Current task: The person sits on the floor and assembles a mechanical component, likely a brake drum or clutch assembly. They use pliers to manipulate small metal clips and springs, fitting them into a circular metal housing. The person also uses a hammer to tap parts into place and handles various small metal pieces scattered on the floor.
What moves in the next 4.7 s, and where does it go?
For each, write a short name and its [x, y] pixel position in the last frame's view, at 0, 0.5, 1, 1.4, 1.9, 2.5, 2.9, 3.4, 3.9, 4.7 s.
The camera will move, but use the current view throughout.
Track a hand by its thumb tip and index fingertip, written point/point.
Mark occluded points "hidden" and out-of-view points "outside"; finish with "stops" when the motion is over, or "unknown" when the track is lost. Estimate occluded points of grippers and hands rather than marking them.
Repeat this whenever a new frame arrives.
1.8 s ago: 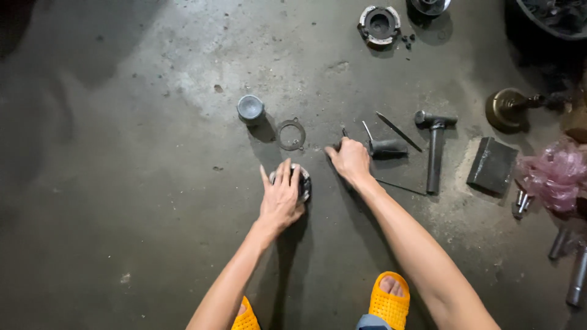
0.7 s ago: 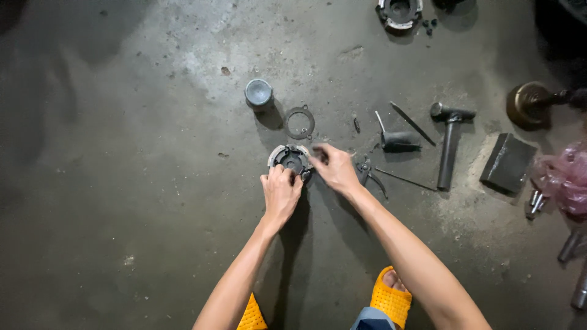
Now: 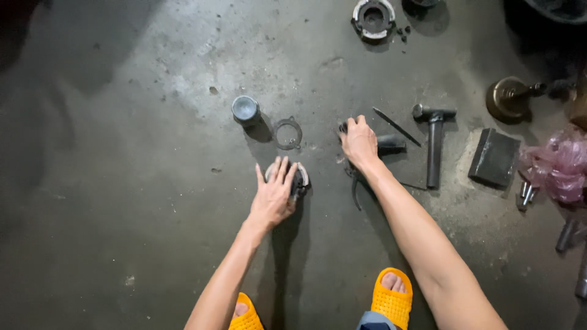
three-shoe clutch assembly: [290, 181] [287, 163] [289, 165] [292, 165] [297, 174] [308, 183] [313, 182] [305, 184] [316, 197] [310, 179]
thin metal hook rod: [413, 186] [413, 186] [374, 174] [386, 176] [338, 186] [302, 179] [299, 184] hidden hidden [311, 173]
small dark spring: [343, 127] [295, 190] [280, 181] hidden hidden hidden hidden hidden hidden hidden
left hand: [292, 203]/[293, 163] [297, 196]/[299, 193] [284, 185]/[283, 182] [286, 180]/[290, 178] [296, 195]/[283, 157] [303, 190]/[291, 166] [303, 186]/[295, 173] [303, 185]/[293, 177] [301, 182]/[295, 174] [312, 199]/[293, 178]
right hand: [340, 133]/[347, 126] [301, 195]/[300, 191] [379, 183]/[386, 170] [391, 182]/[397, 183] [352, 191]/[354, 191] [320, 181]/[326, 180] [316, 194]/[316, 191] [313, 185]/[314, 186] [306, 173]/[308, 174] [322, 175]/[326, 176]

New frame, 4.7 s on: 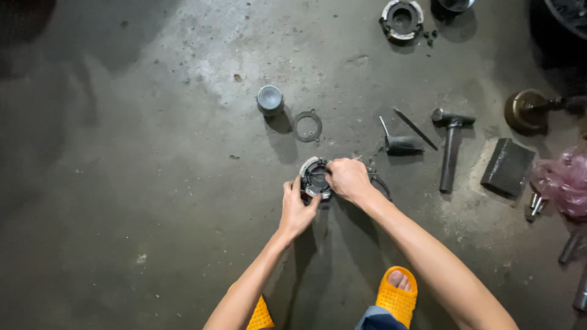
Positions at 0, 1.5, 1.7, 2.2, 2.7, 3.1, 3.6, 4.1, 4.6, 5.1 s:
three-shoe clutch assembly: [317, 179] [322, 194] [326, 187] [316, 181] [316, 193] [317, 194] [320, 195] [316, 198] [316, 207] [324, 199]
thin metal hook rod: [322, 172] hidden hidden hidden [319, 186] [315, 196] [316, 193] [350, 197] [385, 202] [421, 206]
left hand: [319, 199]/[300, 177] [313, 189]/[303, 179] [323, 200]/[319, 167] [319, 197]/[298, 178] [307, 205]/[292, 185] [310, 201]/[301, 181] [311, 198]/[303, 183] [313, 199]/[304, 191] [307, 197]/[302, 185] [329, 221]/[309, 180]
right hand: [329, 176]/[333, 177] [328, 192]/[333, 193] [351, 200]/[354, 197] [345, 188]/[348, 189] [328, 190]/[334, 188] [323, 200]/[325, 202] [322, 203]/[321, 202] [323, 202]/[321, 203] [314, 186]/[314, 187] [381, 210]/[396, 195]

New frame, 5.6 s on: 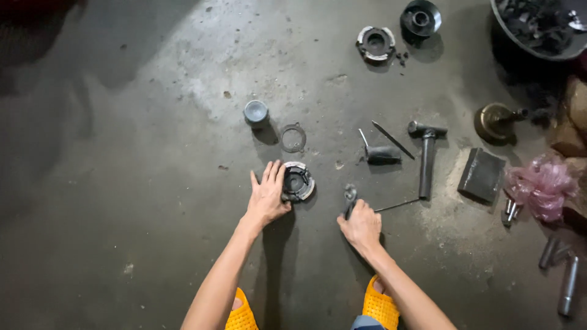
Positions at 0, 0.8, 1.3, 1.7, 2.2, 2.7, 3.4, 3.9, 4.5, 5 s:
three-shoe clutch assembly: [295, 182] [290, 182] [289, 184] [285, 176] [286, 177] [286, 177] [285, 182] [286, 181] [283, 176] [277, 181]
flat metal retaining ring: [293, 138] [293, 138] [293, 138] [293, 138] [293, 138] [293, 138] [293, 138] [286, 138] [325, 135] [281, 178]
pliers: [350, 202] [311, 178] [298, 184] [302, 173] [295, 179] [297, 168] [331, 173] [333, 177] [335, 182] [335, 182]
left hand: [286, 206]/[282, 166] [299, 201]/[280, 166] [296, 202]/[280, 167] [295, 200]/[274, 163] [294, 196]/[275, 165] [294, 196]/[273, 162] [295, 200]/[271, 166] [283, 199]/[269, 170] [289, 197]/[267, 170] [265, 177]/[264, 176]
right hand: [342, 217]/[357, 208] [310, 172]/[307, 178] [296, 182]/[296, 187] [301, 167]/[295, 171] [295, 171]/[294, 177] [293, 159]/[287, 161] [324, 178]/[336, 179] [294, 137]/[304, 130] [333, 138]/[344, 130] [292, 178]/[301, 168]

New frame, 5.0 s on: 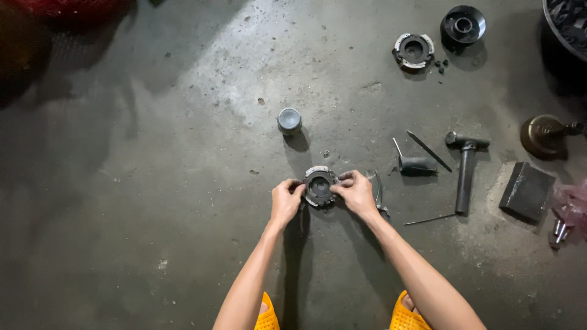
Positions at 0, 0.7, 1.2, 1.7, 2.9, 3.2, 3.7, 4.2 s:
pliers: [379, 194] [379, 194] [369, 202] [368, 203] [316, 186] [315, 191] stops
left hand: [304, 187]/[303, 185] [307, 188]/[301, 188] [314, 161]/[316, 157] [320, 156]/[320, 151] [302, 180]/[302, 176] [305, 184]/[305, 182] [307, 187]/[307, 187] [307, 187]/[307, 187]
right hand: [331, 190]/[341, 179] [335, 186]/[344, 181] [367, 217]/[382, 205] [370, 219]/[383, 212] [317, 194]/[316, 204] [313, 195]/[319, 210] stops

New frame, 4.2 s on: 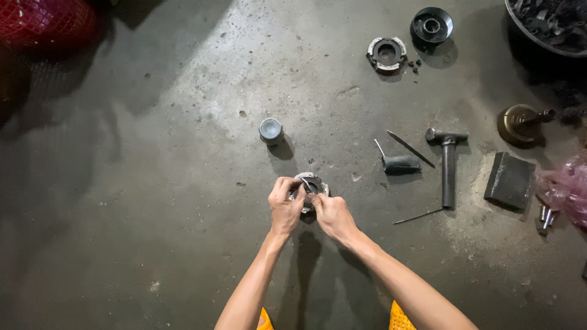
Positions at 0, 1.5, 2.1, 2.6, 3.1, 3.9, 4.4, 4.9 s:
three-shoe clutch assembly: [309, 192] [323, 196] [317, 191] stops
pliers: [310, 188] [335, 221] [335, 215] [332, 216] [332, 216] [331, 216] [331, 218] [335, 213]
left hand: [301, 185]/[301, 184] [319, 217]/[318, 169] [291, 198]/[284, 176] [276, 201]/[272, 200] [279, 200]/[275, 197] [318, 203]/[317, 204] [318, 204]/[316, 203] [321, 212]/[317, 203]
right hand: [310, 195]/[317, 211] [338, 232]/[341, 240] [332, 223]/[336, 231] [329, 223]/[334, 235] [329, 224]/[334, 234] [330, 227]/[335, 234] [330, 227]/[335, 235] [337, 222]/[343, 235]

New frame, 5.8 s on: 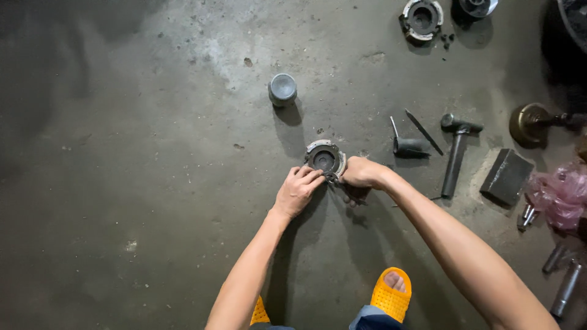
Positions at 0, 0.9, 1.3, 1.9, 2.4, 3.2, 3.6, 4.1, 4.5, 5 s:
three-shoe clutch assembly: [325, 161] [324, 160] [324, 160] [322, 150] [322, 150] [322, 150] [322, 150] [322, 150] [322, 150] [333, 159]
flat metal retaining ring: [324, 161] [324, 161] [324, 161] [324, 161] [324, 161] [324, 161] [324, 161] [324, 161] [324, 161] [337, 159]
pliers: [347, 190] [338, 188] [334, 186] [332, 164] [362, 178] [328, 147] [330, 150] [330, 153] [355, 157] [364, 181]
left hand: [319, 181]/[323, 179] [318, 180]/[326, 176] [316, 179]/[325, 175] [301, 130]/[302, 125] [312, 123]/[312, 115] [317, 142]/[319, 137] [320, 143]/[321, 140] [322, 147]/[323, 145] [274, 156]/[275, 154] [322, 182]/[334, 134]
right hand: [335, 192]/[342, 195] [336, 185]/[348, 189] [334, 183]/[344, 186] [341, 175]/[339, 176] [352, 181]/[353, 179] [330, 156]/[325, 171] [331, 158]/[327, 173] [333, 158]/[335, 180] [356, 163]/[348, 170] [364, 190]/[362, 200]

